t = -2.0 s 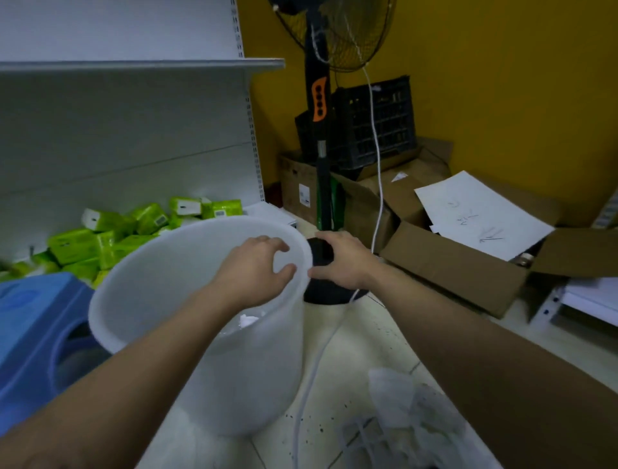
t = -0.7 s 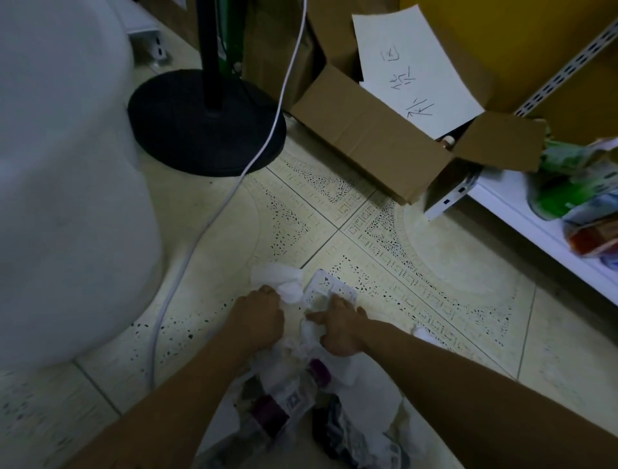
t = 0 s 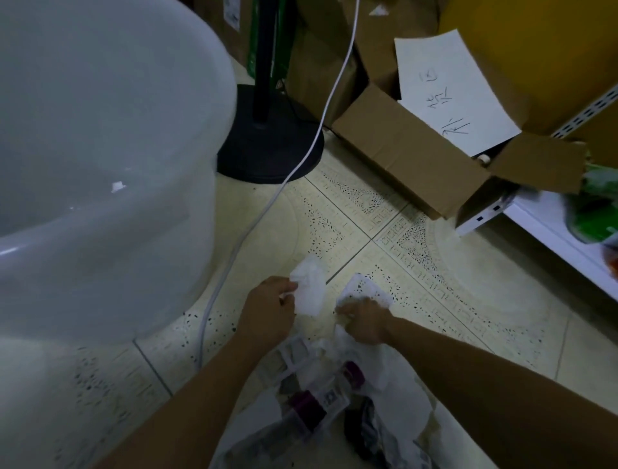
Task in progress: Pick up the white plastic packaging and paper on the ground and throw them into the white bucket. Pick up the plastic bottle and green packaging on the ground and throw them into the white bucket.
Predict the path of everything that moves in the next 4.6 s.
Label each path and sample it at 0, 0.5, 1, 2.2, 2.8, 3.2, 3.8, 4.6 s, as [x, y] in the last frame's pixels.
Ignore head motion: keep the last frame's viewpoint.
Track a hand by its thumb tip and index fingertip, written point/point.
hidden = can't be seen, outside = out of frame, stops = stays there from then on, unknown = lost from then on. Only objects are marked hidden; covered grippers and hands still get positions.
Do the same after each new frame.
white tissue piece: [308, 285] [299, 287] [320, 235] [81, 204] hidden hidden hidden hidden
white plastic grid packaging: [363, 293] [359, 274] [369, 237] [37, 55] hidden hidden hidden hidden
clear plastic bottle with purple cap: [304, 412] [304, 412] [304, 412] [304, 412] [304, 412] [304, 412] [323, 399] [335, 341]
crumpled white tissue: [354, 350] [354, 350] [354, 350] [354, 350] [354, 350] [354, 350] [365, 350] [401, 354]
left hand: [287, 292]/[294, 281] [276, 293]/[286, 284] [301, 248]/[319, 241] outside [354, 155]/[354, 96] [345, 361]/[336, 320] [335, 430]/[311, 361] [361, 356]/[329, 321]
right hand: [343, 322]/[338, 320] [361, 273]/[350, 265] [385, 241]/[369, 218] [41, 2]/outside [334, 154]/[350, 84] [377, 366]/[380, 322] [378, 356]/[387, 369] [393, 349]/[400, 355]

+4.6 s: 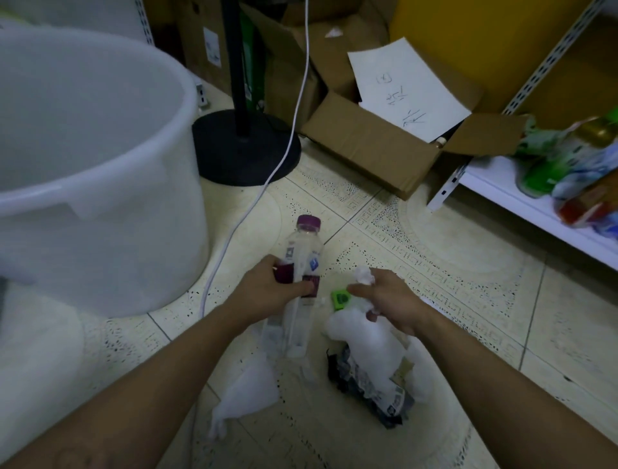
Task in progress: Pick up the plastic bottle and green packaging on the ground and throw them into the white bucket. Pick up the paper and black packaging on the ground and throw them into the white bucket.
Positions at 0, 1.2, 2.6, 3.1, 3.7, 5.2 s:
clear plastic bottle with purple cap: [297, 280] [90, 199] stops
crumpled white tissue: [359, 293] [71, 172] hidden hidden hidden hidden
white plastic grid packaging: [265, 306] [265, 306] [270, 295] [279, 276] [288, 249] hidden
small green packaging: [341, 299] [341, 299] [335, 299] [340, 297] [339, 275] hidden
left hand: [316, 286]/[294, 268] [98, 65]/[71, 6] [271, 309]/[271, 309] [268, 273]/[260, 285] [277, 239]/[282, 246] [275, 202]/[292, 168]
right hand: [349, 287]/[355, 291] [138, 122]/[133, 34] [328, 302]/[339, 289] [339, 306]/[343, 289] [334, 280]/[347, 270] [308, 225]/[308, 162]

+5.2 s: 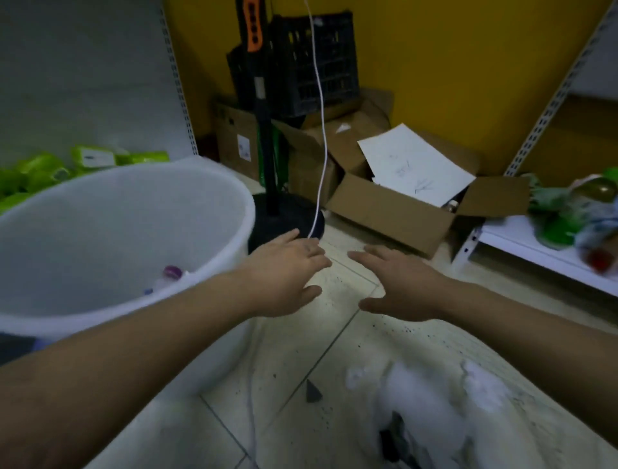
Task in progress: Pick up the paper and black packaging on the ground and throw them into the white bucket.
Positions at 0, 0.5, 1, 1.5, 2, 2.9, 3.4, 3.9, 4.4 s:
small gray triangular scrap: [312, 393] [312, 393] [312, 393] [309, 386] [323, 369] [282, 192] [152, 250] hidden hidden
long white tissue strip: [373, 384] [373, 384] [373, 384] [373, 384] [371, 393] [325, 198] [185, 242] hidden hidden
left hand: [326, 285]/[336, 254] [328, 401]/[329, 372] [318, 391]/[306, 374] [311, 382]/[303, 395] [331, 369]/[321, 372] [279, 188]/[274, 199] [155, 219]/[151, 218] [346, 266]/[346, 242] [372, 385]/[370, 354]
right hand: [354, 303]/[347, 246] [394, 409]/[386, 375] [371, 413]/[360, 388] [364, 422]/[355, 408] [367, 387]/[371, 372] [344, 190]/[326, 194] [206, 232]/[195, 208] [362, 275]/[356, 239] [439, 388]/[436, 358]

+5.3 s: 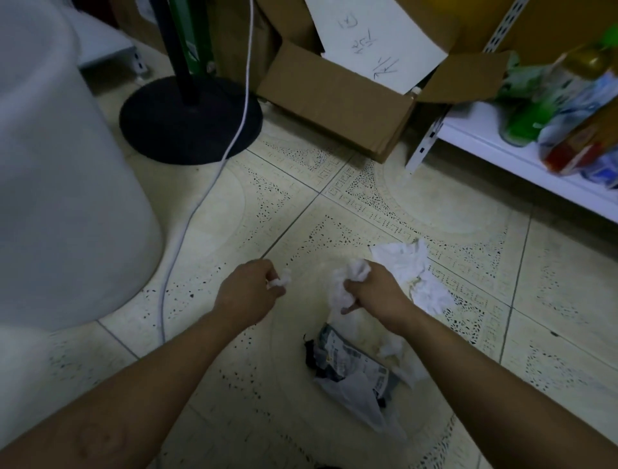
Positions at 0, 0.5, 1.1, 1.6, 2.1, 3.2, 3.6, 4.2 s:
small white tissue wad: [280, 280] [231, 91] outside hidden hidden hidden hidden hidden
white tissue sheet: [348, 285] [227, 30] hidden hidden hidden hidden hidden hidden
black packaging with white label: [350, 365] [350, 365] [350, 365] [350, 365] [350, 365] [318, 342] [263, 311] [216, 211]
small white tissue scrap: hidden [341, 313] [341, 313] [341, 313] [341, 313] [341, 313] [339, 312] [302, 242]
left hand: [284, 286]/[271, 287] [238, 79]/[246, 90] outside outside [211, 126]/[220, 81] [292, 328]/[294, 323] [244, 289]/[244, 298] [233, 215]/[228, 214]
right hand: [348, 282]/[345, 282] [309, 124]/[292, 101] outside outside [249, 145]/[251, 80] [352, 309]/[353, 293] [329, 324]/[335, 293] [313, 230]/[300, 236]

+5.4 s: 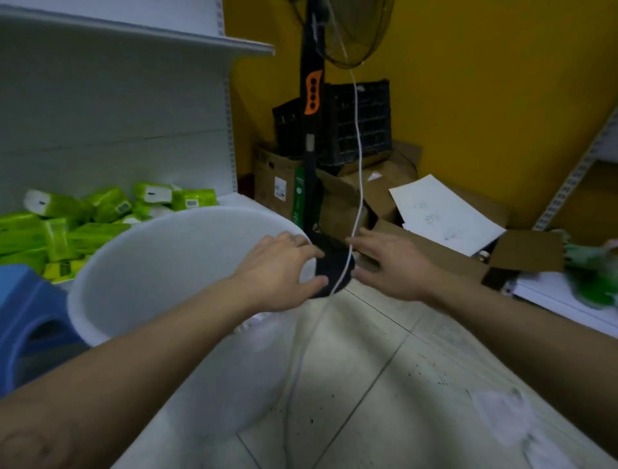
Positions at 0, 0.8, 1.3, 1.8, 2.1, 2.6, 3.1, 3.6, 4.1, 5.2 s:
wrinkled white tissue: [504, 412] [504, 412] [415, 406] [430, 436] [426, 365] [353, 227] [224, 293] hidden hidden hidden
crumpled white tissue: [546, 453] [546, 453] [546, 453] [516, 443] [485, 377] [418, 238] [292, 279] hidden hidden hidden
triangular white tissue: outside outside outside outside outside outside outside outside outside [520, 437]
small crumpled white tissue: outside outside outside outside outside hidden hidden hidden hidden [560, 448]
left hand: [330, 274]/[326, 247] [494, 412]/[484, 385] [449, 449]/[452, 412] [437, 418]/[433, 413] [448, 353]/[446, 358] [370, 215]/[371, 211] [225, 264]/[221, 226] [430, 314]/[419, 283] outside [494, 417]/[503, 424]
right hand: [349, 270]/[344, 237] [508, 433]/[497, 410] [475, 445]/[457, 436] [523, 439]/[508, 437] [507, 369]/[498, 377] [430, 236]/[427, 233] [303, 261]/[289, 238] [444, 304]/[433, 268] outside [559, 441]/[535, 434]

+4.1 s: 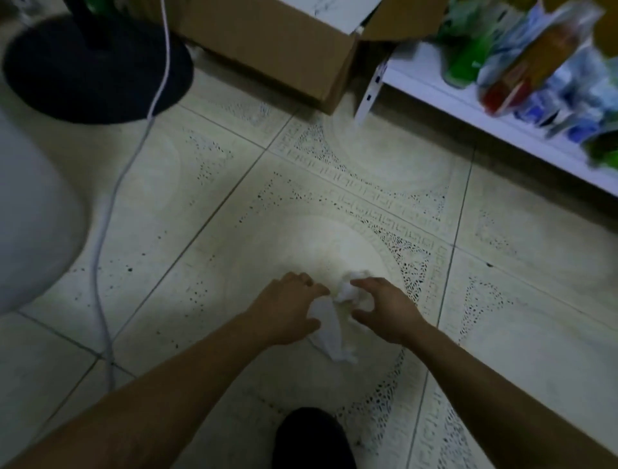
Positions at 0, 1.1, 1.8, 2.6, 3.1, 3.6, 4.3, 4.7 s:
triangular white tissue: [328, 329] [336, 232] outside hidden hidden hidden hidden hidden
small crumpled white tissue: hidden [372, 233] outside hidden hidden hidden hidden hidden
small white tissue scrap: [351, 288] [351, 288] [351, 288] [351, 288] [351, 288] [324, 304] [293, 280] [264, 269]
left hand: [322, 320]/[327, 287] [316, 218]/[326, 223] outside [216, 90]/[215, 47] [272, 282]/[272, 259] [270, 318]/[271, 311] [176, 272]/[167, 269] [132, 265]/[138, 269]
right hand: [351, 314]/[351, 278] [374, 226]/[355, 225] outside [297, 102]/[302, 55] [334, 300]/[342, 275] [320, 300]/[317, 299] [287, 282]/[284, 278] [259, 274]/[257, 268]

